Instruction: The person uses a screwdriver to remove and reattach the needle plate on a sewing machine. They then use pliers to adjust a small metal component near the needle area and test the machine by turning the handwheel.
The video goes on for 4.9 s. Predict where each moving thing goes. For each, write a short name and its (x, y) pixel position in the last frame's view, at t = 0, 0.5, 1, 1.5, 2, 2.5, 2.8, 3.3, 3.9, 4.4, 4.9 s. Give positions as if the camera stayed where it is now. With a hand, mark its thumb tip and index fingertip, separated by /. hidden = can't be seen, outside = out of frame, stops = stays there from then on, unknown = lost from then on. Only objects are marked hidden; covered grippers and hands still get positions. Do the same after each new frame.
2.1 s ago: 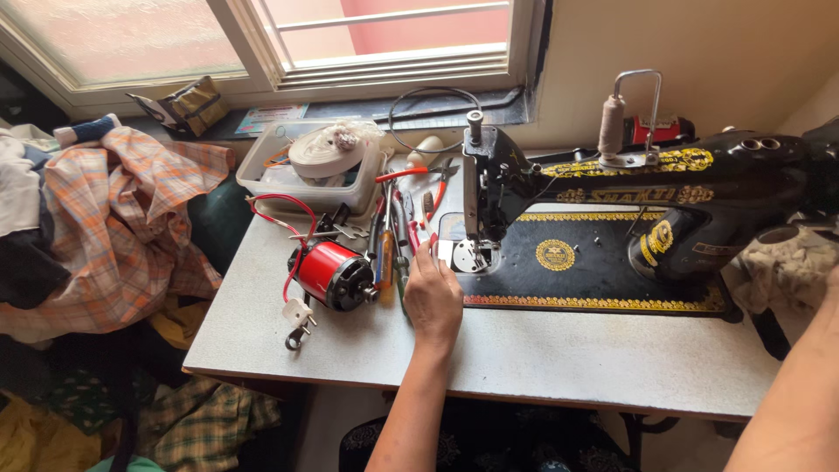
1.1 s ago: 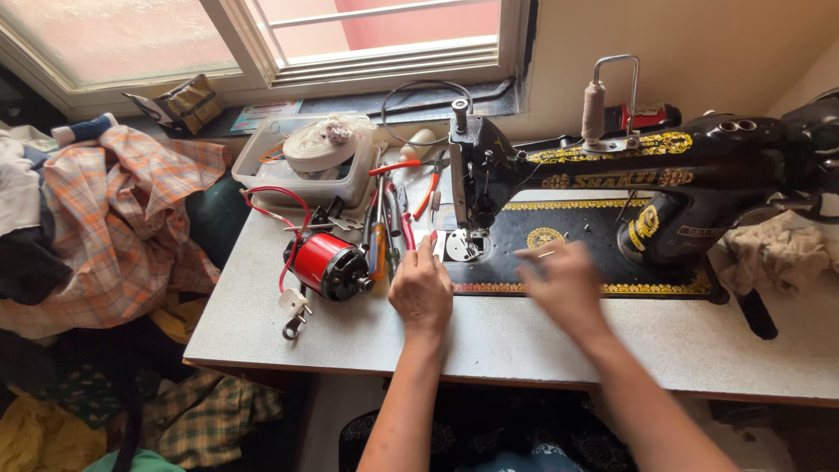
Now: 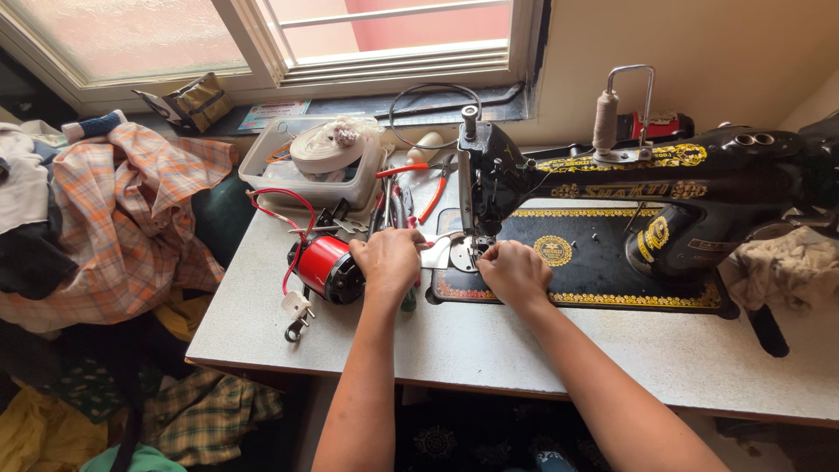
red and white toothbrush: (434, 241) (425, 260) (426, 258) (441, 281) (419, 226) (443, 231) stops
semicircular metal needle plate: (464, 254) (477, 261) (476, 260) (476, 267) (468, 252) (471, 254) (469, 258) (466, 269) (416, 276) (396, 282) (435, 279)
left hand: (412, 249)/(423, 247) (400, 255)/(415, 261) (402, 264)/(410, 265) (413, 284)/(421, 283) (412, 232)/(407, 239) (444, 237)/(452, 229) (478, 273)/(457, 254) (455, 272)/(442, 276) (407, 274)/(407, 282) (386, 282)/(396, 291) (425, 279)/(424, 288)
right hand: (482, 263)/(488, 266) (475, 282)/(496, 258) (487, 273)/(488, 250) (475, 300)/(493, 268) (473, 295)/(470, 282) (503, 257)/(497, 242) (502, 257)/(493, 247) (509, 252)/(499, 253) (505, 256)/(498, 263) (524, 248)/(513, 246) (523, 249)/(512, 247)

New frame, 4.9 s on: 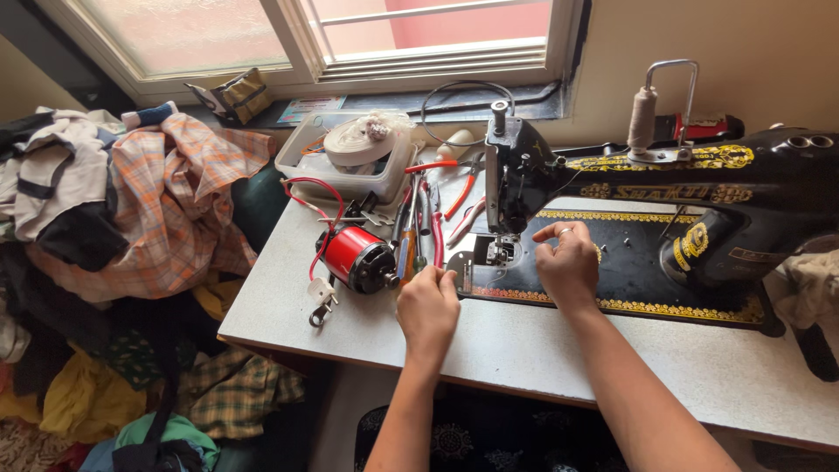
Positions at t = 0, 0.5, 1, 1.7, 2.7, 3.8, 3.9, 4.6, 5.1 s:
red and white toothbrush: (465, 224) (465, 224) (482, 247) (506, 280) (565, 245) (535, 256) (535, 249) (515, 254) (513, 255)
left hand: (450, 272)/(447, 280) (471, 286)/(457, 297) (462, 217)/(462, 217) (466, 304)/(466, 292) (471, 281)/(475, 283) (467, 278)/(467, 267) stops
right hand: (550, 248)/(539, 245) (553, 235)/(550, 234) (563, 225)/(563, 221) (560, 257)/(560, 284) (575, 256)/(571, 256) (560, 257)/(546, 258) (564, 253)/(543, 254) (548, 268)/(554, 276) (534, 266)/(537, 258)

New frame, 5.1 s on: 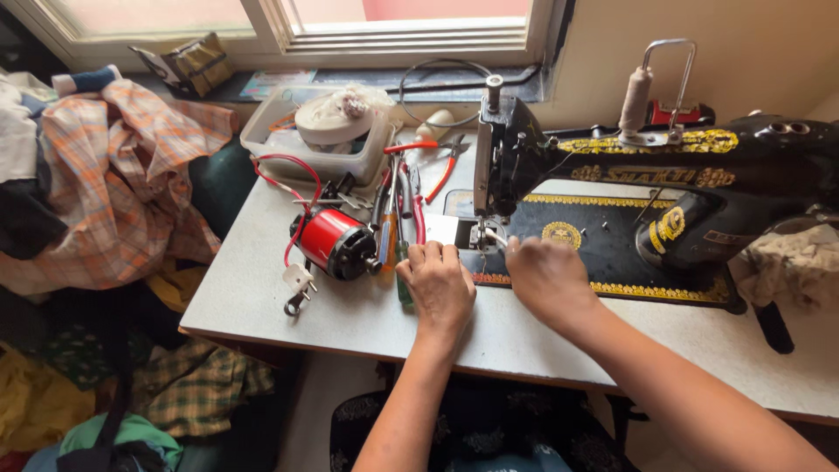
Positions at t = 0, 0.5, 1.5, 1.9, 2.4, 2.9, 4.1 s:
red and white toothbrush: (501, 241) (506, 246) (501, 238) (503, 259) (423, 282) hidden (460, 255)
left hand: (455, 263)/(453, 256) (455, 260)/(452, 256) (457, 260)/(452, 253) (480, 256)/(472, 271) (434, 298)/(438, 301) (462, 247)/(463, 250) (445, 283)/(445, 271)
right hand: (519, 252)/(520, 244) (525, 260)/(527, 253) (522, 249)/(502, 230) (534, 287)/(528, 269) (472, 343)/(469, 325) (545, 224)/(551, 234) (545, 221)/(552, 237)

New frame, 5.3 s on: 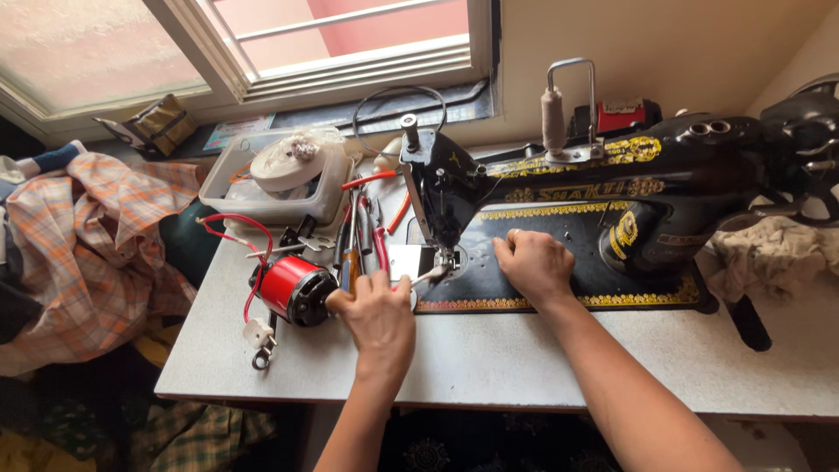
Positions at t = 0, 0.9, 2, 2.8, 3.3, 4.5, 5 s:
red and white toothbrush: (419, 279) (396, 257) (408, 274) (348, 428) hidden hidden hidden
left hand: (393, 288)/(397, 293) (386, 264)/(377, 275) (385, 278)/(389, 285) (340, 446)/(339, 434) (406, 341)/(400, 336) (382, 340)/(376, 339) (401, 383)/(399, 373)
right hand: (496, 240)/(509, 251) (494, 242)/(508, 256) (494, 244)/(508, 258) (488, 249)/(501, 252) (484, 248)/(492, 244) stops

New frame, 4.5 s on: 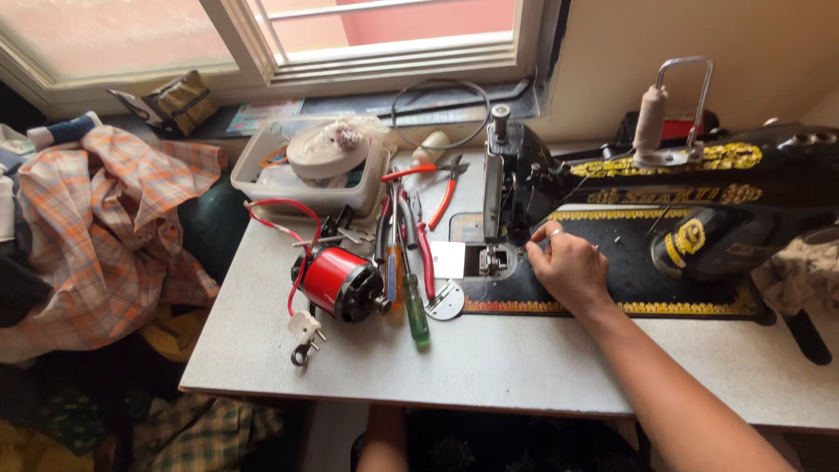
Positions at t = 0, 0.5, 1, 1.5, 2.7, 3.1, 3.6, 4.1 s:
red and white toothbrush: hidden hidden (431, 304) (434, 239) (435, 338) (416, 341) (427, 356) (420, 354)
semicircular metal needle plate: (444, 299) (444, 299) (444, 299) (444, 299) (444, 299) (449, 318) (447, 320) (433, 331)
left hand: (403, 340)/(394, 338) (426, 386)/(421, 375) (404, 342)/(421, 320) (416, 238)/(425, 241) (411, 371)/(410, 370) (404, 367)/(405, 342) (413, 396)/(414, 361) (405, 397)/(412, 358)
right hand: (531, 245)/(539, 242) (531, 245)/(540, 242) (565, 242)/(562, 238) (575, 238)/(572, 233) (496, 343)/(493, 329) (477, 358)/(470, 336) (473, 363)/(464, 338) (466, 365)/(459, 337)

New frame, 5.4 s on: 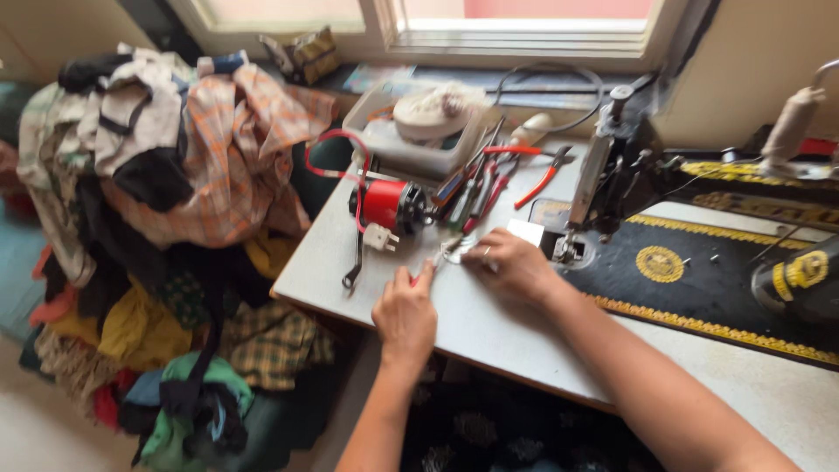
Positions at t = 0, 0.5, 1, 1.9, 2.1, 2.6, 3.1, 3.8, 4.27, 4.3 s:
red and white toothbrush: (434, 261) (418, 270) (459, 270) (450, 275) (427, 256) (440, 261) (435, 257) (402, 270) (423, 260) (424, 258)
left hand: (416, 283)/(425, 259) (413, 299)/(417, 277) (424, 297)/(435, 273) (431, 281)/(439, 261) (425, 290)/(433, 268) (429, 291)/(437, 273) (416, 281)/(427, 260) (396, 297)/(397, 281) (415, 294)/(416, 274) (417, 293)/(418, 273)
right hand: (474, 267)/(463, 258) (477, 265)/(472, 245) (477, 265)/(474, 247) (487, 255)/(488, 247) (487, 257)/(487, 248) (487, 256)/(482, 248) (482, 264)/(487, 252) (466, 248)/(465, 237) (483, 261)/(480, 249) (486, 267)/(479, 253)

